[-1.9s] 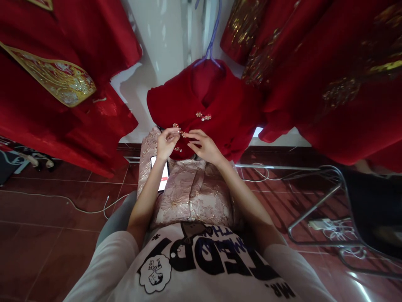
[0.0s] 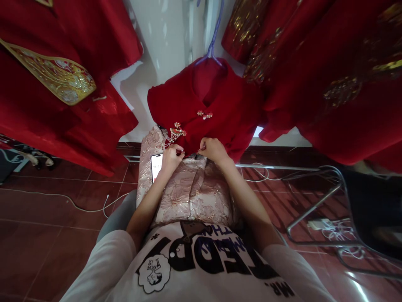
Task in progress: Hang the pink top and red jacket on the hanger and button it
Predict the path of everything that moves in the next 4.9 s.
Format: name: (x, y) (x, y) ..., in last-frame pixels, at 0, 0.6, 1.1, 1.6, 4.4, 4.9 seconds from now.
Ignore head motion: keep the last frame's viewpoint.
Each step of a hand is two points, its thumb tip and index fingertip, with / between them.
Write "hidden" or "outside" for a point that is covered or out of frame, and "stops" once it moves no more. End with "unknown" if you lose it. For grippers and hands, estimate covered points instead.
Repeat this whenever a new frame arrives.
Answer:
right hand: (200, 151)/(199, 149) (201, 155)/(200, 153) (200, 153)/(201, 150) (192, 149)/(190, 150) unknown

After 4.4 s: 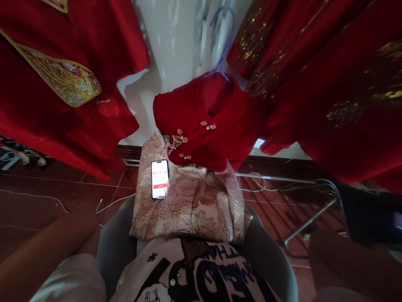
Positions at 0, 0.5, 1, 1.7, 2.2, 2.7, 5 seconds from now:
red jacket: (209, 123) (209, 123) (209, 121) (209, 119) (208, 119) (208, 119) (164, 135)
pink brocade top: (190, 200) (190, 200) (190, 200) (190, 200) (190, 200) (190, 200) (197, 188)

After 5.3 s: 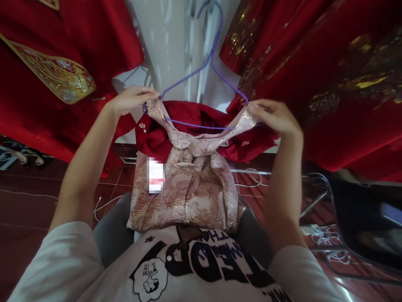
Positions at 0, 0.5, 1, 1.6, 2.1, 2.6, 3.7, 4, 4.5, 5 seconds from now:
red jacket: (196, 117) (196, 117) (196, 117) (196, 117) (196, 117) (196, 117) (196, 117) (196, 117) (196, 117) (156, 139)
left hand: (160, 91)/(160, 99) (153, 95)/(151, 98) (158, 122)/(154, 124) (195, 132)/(194, 134) (191, 136)/(193, 137) (192, 136)/(194, 137) (142, 104)/(142, 109) (144, 101)/(144, 106) (164, 88)/(161, 91) (153, 121)/(149, 125)
right hand: (248, 108)/(244, 107) (258, 110)/(255, 107) unknown

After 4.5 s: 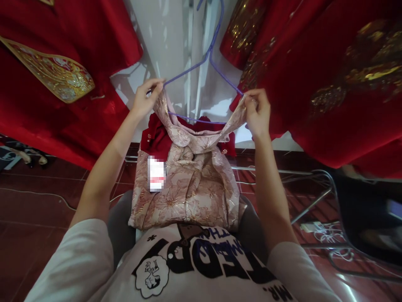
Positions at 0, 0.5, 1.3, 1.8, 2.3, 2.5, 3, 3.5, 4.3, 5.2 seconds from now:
red jacket: (157, 139) (155, 138) (177, 113) (178, 108) (216, 105) (213, 107) (208, 108) (206, 107) (203, 112) (203, 113)
pink brocade top: (190, 176) (190, 176) (188, 193) stops
left hand: (162, 86)/(160, 89) (152, 120)/(148, 123) (184, 81)/(172, 88) (178, 85)/(166, 95) (179, 86)/(170, 96) (178, 89)/(170, 97) (177, 90)/(170, 96) (182, 99)/(173, 99) (199, 119)/(194, 109) (194, 126)/(194, 126)
right hand: (247, 96)/(241, 98) (247, 96)/(242, 98) (223, 106)/(220, 113) unknown

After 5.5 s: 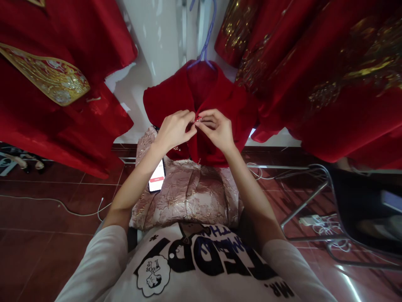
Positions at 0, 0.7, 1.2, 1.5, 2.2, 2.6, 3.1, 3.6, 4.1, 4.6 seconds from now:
left hand: (193, 127)/(193, 127) (193, 130)/(199, 122) (184, 128)/(195, 141) (182, 139)/(182, 142) (175, 138)/(173, 129) (177, 134)/(176, 129) (174, 133)/(176, 132) (174, 136)/(177, 127) (176, 133)/(174, 128) (175, 132)/(175, 127)
right hand: (194, 123)/(198, 117) (198, 137)/(207, 111) (195, 148)/(198, 141) (183, 154)/(190, 145) (180, 143)/(178, 136) (177, 147)/(176, 132) stops

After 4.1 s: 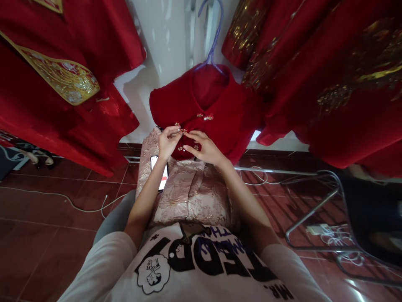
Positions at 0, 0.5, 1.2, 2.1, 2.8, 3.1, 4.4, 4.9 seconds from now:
left hand: (180, 134)/(179, 129) (179, 133)/(179, 128) (178, 133)/(181, 131) (184, 156)/(186, 147) (182, 156)/(184, 154) (185, 154)/(183, 152) (185, 156)/(185, 150) (189, 150)/(185, 154)
right hand: (183, 147)/(181, 134) (181, 149)/(180, 133) (179, 150)/(179, 132) (199, 153)/(198, 147) (191, 155)/(194, 152) (188, 152)/(189, 151) (195, 144)/(194, 145) (195, 144)/(195, 144)

